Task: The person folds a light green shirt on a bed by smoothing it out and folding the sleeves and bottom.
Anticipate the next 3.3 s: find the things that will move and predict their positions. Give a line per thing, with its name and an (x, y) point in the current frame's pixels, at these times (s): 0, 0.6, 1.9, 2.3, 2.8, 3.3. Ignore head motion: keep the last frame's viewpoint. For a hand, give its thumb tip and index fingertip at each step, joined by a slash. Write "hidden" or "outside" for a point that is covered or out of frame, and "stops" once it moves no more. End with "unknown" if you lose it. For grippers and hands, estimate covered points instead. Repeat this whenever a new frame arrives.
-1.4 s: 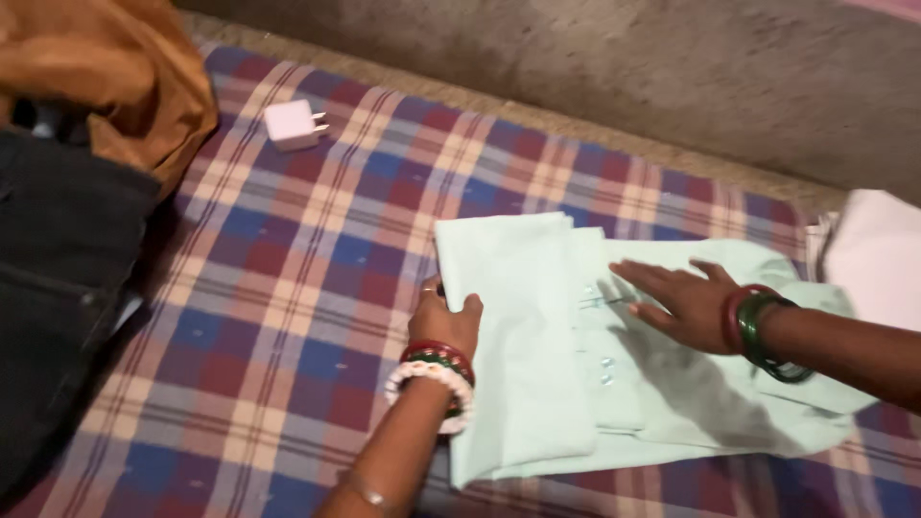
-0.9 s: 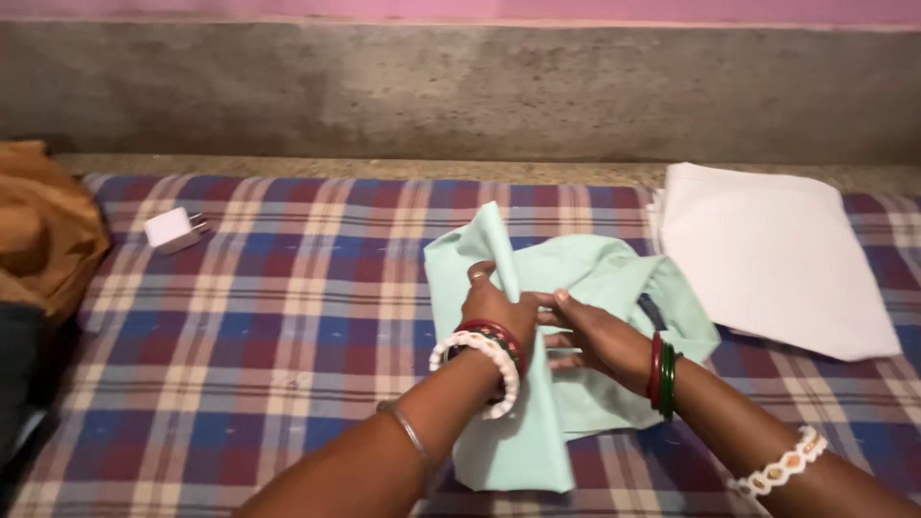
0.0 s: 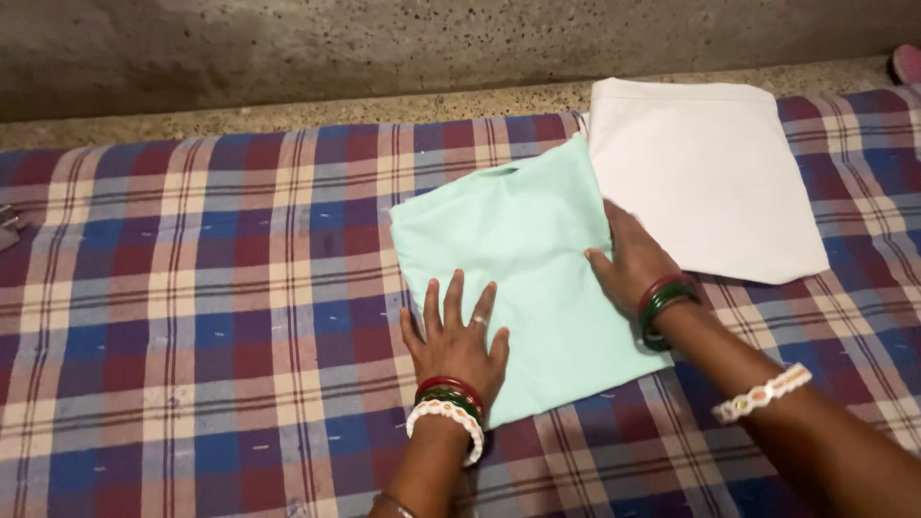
light green shirt: (525, 281) (535, 287) (657, 187) (692, 174) stops
left hand: (502, 332)/(488, 281) (468, 302)/(405, 270) (599, 229)/(589, 180) (589, 179)/(575, 118) (388, 168)/(354, 112) outside
right hand: (589, 254)/(602, 199) (597, 257)/(620, 199) (668, 228)/(678, 179) (643, 173)/(643, 146) (396, 157)/(401, 145) outside

